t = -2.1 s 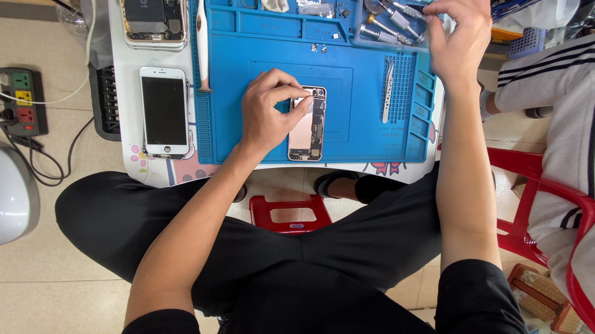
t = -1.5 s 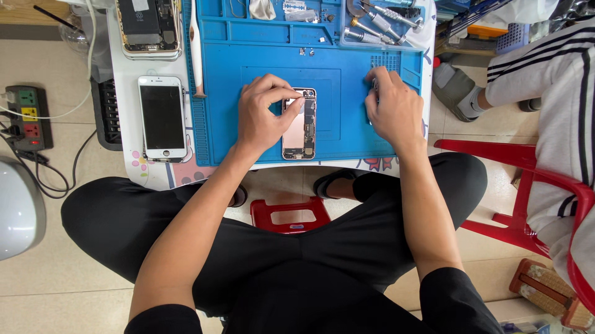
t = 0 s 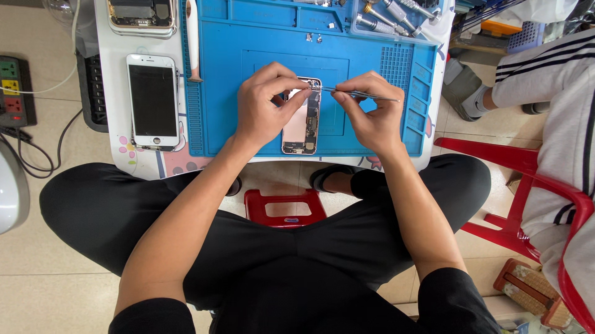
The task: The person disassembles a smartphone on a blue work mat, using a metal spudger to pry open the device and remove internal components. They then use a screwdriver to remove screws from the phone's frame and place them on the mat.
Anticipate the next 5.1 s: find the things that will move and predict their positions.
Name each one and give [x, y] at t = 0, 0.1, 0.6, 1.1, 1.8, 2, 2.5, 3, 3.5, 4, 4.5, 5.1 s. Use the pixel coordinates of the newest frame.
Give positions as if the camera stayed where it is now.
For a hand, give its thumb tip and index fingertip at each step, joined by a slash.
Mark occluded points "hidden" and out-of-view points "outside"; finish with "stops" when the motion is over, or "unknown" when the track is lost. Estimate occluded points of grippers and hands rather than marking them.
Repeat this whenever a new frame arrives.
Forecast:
curved metal tweezers: [361, 95] [358, 96] [353, 105] [354, 106] [361, 100] [357, 103] [366, 106] [356, 108] [353, 111] [353, 108] [351, 109] [352, 104]
right hand: [335, 89]/[335, 88] [331, 93]/[332, 93] [327, 96]/[327, 97] [327, 95]/[329, 98] [336, 91]/[336, 94] [333, 94]/[332, 96] [337, 97]/[339, 100] [329, 101]/[330, 103] [327, 103]/[328, 106] [327, 100]/[328, 102] stops

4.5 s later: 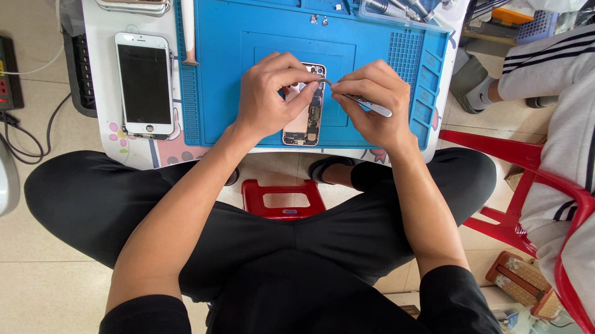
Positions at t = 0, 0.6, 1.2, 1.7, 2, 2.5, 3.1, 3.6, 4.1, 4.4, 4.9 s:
curved metal tweezers: [359, 99] [360, 93] [370, 63] [364, 34] [362, 34] [382, 51] [364, 79] [372, 79] stops
opened rose-gold phone frame: [304, 105] [304, 104] [304, 105] [303, 104] [303, 104] [304, 104] [313, 100] stops
tiny metal bracket: hidden [318, 78] [332, 53] [324, 22] stops
left hand: [317, 80]/[321, 79] [317, 81]/[319, 79] [308, 74]/[312, 65] [293, 89]/[289, 71] [292, 116]/[290, 79] [292, 150]/[300, 85] [303, 143]/[310, 83] [302, 147]/[310, 88] [310, 146]/[316, 80] [309, 146]/[311, 72] [311, 146]/[309, 71]
right hand: [331, 89]/[333, 91] [333, 86]/[334, 88] [350, 58]/[348, 56] [348, 29]/[345, 28] [346, 30]/[344, 28] [368, 40]/[366, 39] [376, 84]/[361, 63] [371, 121]/[360, 101] [380, 89]/[377, 72] outside outside

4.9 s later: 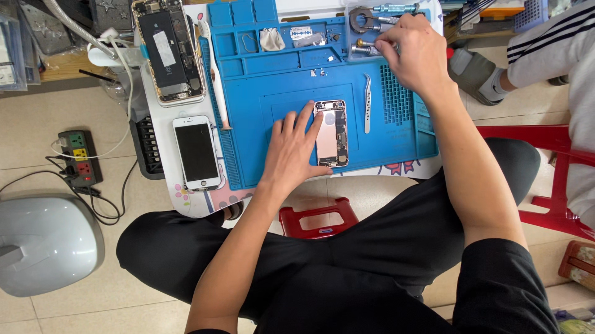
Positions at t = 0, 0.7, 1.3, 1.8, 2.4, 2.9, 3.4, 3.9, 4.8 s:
yellow-capped screwdriver: [374, 45] [385, 55] [370, 81] [351, 92] [348, 93] [345, 96] [344, 101] [346, 92] [343, 98]
left hand: [333, 172]/[319, 113] [345, 169]/[326, 108] [347, 168]/[328, 110] [347, 173]/[330, 114] [346, 171]/[331, 114] [347, 169]/[330, 108] stops
right hand: [379, 42]/[382, 40] [378, 56]/[384, 54] [358, 88]/[363, 94] [339, 100]/[338, 99] [336, 100]/[335, 98] [333, 100]/[336, 101] [330, 96]/[349, 98] [332, 93]/[332, 87] [332, 101]/[332, 91]

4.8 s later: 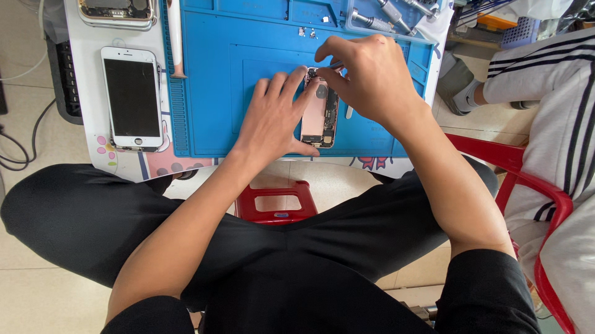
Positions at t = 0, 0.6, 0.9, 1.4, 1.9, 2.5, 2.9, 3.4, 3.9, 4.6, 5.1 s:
yellow-capped screwdriver: [335, 68] [328, 69] [326, 70] [326, 72] [334, 68] [375, 52] [367, 55] [436, 2] outside [428, 5] [411, 5]
left hand: [318, 155]/[315, 78] [319, 153]/[315, 78] [319, 154]/[314, 77] [318, 153]/[314, 79] [317, 154]/[314, 80] [312, 89]/[310, 77] [312, 85]/[314, 82] [313, 89]/[309, 89] [300, 78]/[302, 77] [313, 8]/outside [314, 2]/[310, 18]
right hand: [319, 70]/[322, 57] [327, 71]/[320, 60] [317, 71]/[324, 65] [324, 72]/[323, 66] [337, 68]/[331, 64] [351, 61]/[370, 44] [343, 68]/[359, 51] outside outside [422, 9]/[421, 6] [391, 86]/[385, 85]

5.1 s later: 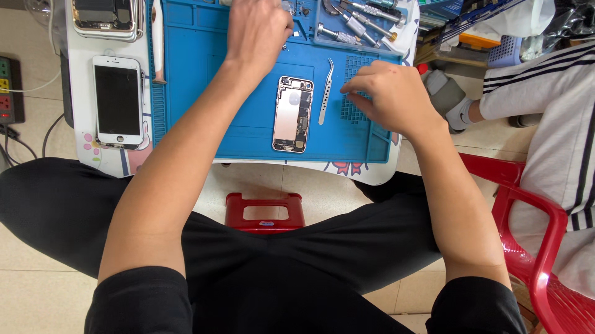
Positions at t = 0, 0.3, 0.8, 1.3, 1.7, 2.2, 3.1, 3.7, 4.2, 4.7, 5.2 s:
thick gray screwdriver: [359, 29] [359, 29] [359, 29] [357, 26] [377, 26] [366, 67] [302, 103] [300, 106] [299, 103] [307, 80] [306, 81]
left hand: [283, 21]/[278, 35] [268, 19]/[276, 33] [268, 49]/[272, 68] [256, 83]/[265, 86] [254, 82]/[263, 88] [247, 85]/[256, 90] [259, 103]/[268, 104] [260, 101]/[270, 102] [261, 95]/[270, 97] [267, 96]/[266, 89] [260, 90]/[259, 91]
right hand: [351, 93]/[346, 92] [350, 91]/[344, 88] [377, 26]/[375, 23] [362, 33]/[368, 32] [382, 25]/[382, 27] [348, 66]/[353, 66] [286, 104]/[288, 97] [280, 103]/[281, 97] [281, 98]/[282, 92] [307, 76]/[298, 78] [311, 78]/[300, 77]

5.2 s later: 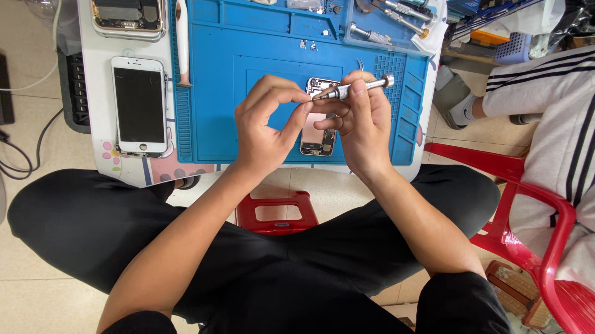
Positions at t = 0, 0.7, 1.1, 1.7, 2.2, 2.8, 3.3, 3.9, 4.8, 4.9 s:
thick gray screwdriver: [354, 88] [351, 87] [350, 83] [347, 78] [342, 80] [339, 82] [332, 78] [322, 78] [316, 81] [315, 80]
left hand: [309, 100]/[311, 101] [312, 97]/[314, 93] [316, 98]/[310, 74] [307, 118]/[300, 90] [306, 117]/[300, 92] [305, 117]/[300, 92] [302, 113]/[312, 95] [300, 113]/[311, 93] [302, 119]/[313, 93] [302, 119]/[313, 92]
right hand: [361, 86]/[345, 83] [355, 83]/[343, 79] [355, 78]/[343, 76] [335, 77]/[332, 78] [329, 81]/[326, 81] [325, 83]/[324, 83] [313, 78]/[315, 72] [322, 69]/[312, 66] [315, 71]/[310, 62] [314, 70]/[313, 61]

